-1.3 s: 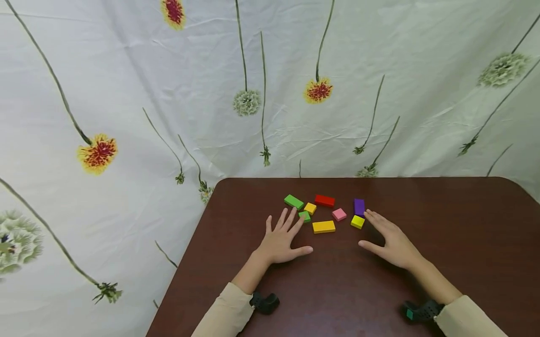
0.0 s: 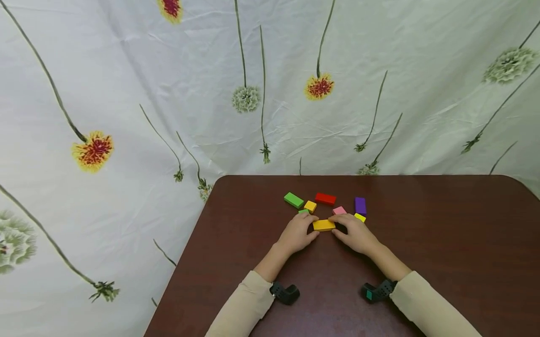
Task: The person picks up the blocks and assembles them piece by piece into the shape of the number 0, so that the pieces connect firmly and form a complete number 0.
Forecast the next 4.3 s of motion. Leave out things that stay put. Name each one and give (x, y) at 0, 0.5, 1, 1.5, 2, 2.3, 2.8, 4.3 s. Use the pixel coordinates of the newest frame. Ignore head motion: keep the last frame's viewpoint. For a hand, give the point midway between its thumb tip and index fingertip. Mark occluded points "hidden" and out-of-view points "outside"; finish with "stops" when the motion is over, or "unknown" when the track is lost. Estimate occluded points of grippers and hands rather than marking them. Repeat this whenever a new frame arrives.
long orange-yellow block: (324, 225) (325, 228) (330, 243) (332, 255) stops
small bright yellow block: (359, 218) (359, 218) (359, 218) (359, 218) (359, 218) (359, 218) (358, 219) (354, 233)
left hand: (308, 226) (309, 228) (313, 245) (315, 256) stops
right hand: (319, 225) (321, 228) (327, 245) (328, 256) (329, 257) (334, 246) (348, 220) (345, 234)

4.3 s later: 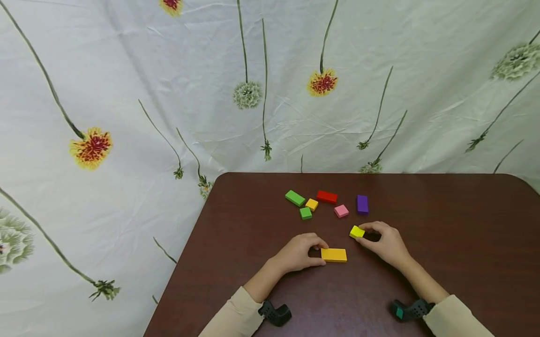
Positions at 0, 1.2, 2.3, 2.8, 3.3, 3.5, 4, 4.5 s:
small bright yellow block: (357, 232) (352, 246) stops
small green block: (305, 213) (305, 213) (305, 213) (306, 212) (305, 213) (307, 214) (310, 225) (312, 239)
left hand: (316, 256) (316, 256) (311, 247) (295, 212) (296, 213) (297, 214) (300, 226) (303, 240)
right hand: (347, 233) (340, 248) (331, 252) stops

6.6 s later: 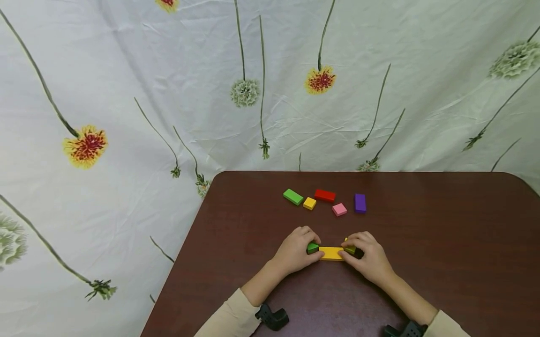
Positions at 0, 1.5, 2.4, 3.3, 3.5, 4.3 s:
long purple block: (360, 203) (360, 204) (351, 223) (348, 226) stops
right hand: (330, 249) (350, 204) (341, 224) (339, 224) (339, 225) (336, 235)

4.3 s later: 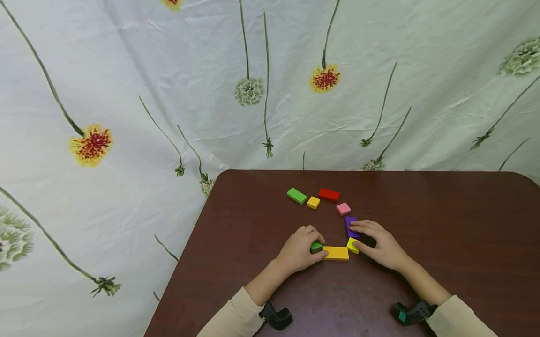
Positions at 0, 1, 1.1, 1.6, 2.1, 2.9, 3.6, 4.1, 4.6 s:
long green block: (297, 196) (297, 197) (298, 196) (297, 195) (298, 199) (308, 218) (310, 222) stops

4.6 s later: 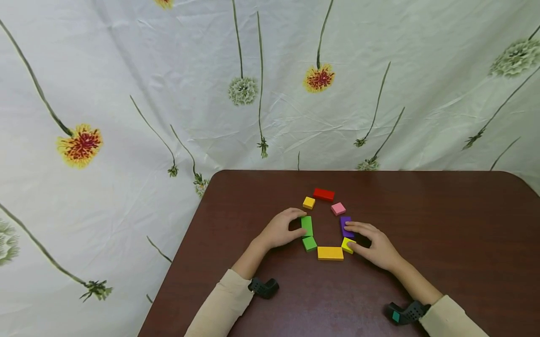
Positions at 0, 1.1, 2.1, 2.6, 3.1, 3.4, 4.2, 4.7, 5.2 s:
left hand: (296, 222) (301, 233) (300, 233) (301, 233) (301, 233) (301, 233) (301, 233) (301, 228) (299, 203)
right hand: (335, 236) (336, 228) (325, 206) (325, 206) (326, 208) (327, 207) (331, 217) stops

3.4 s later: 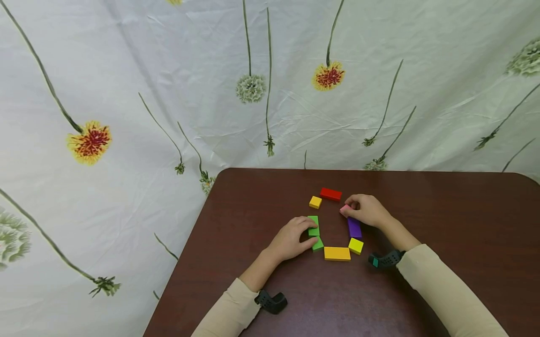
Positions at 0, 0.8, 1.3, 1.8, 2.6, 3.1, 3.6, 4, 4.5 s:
left hand: (307, 233) (307, 233) (307, 227) (305, 202) (303, 202) (302, 206) (302, 206) (304, 206) (305, 210)
right hand: (334, 207) (338, 217) stops

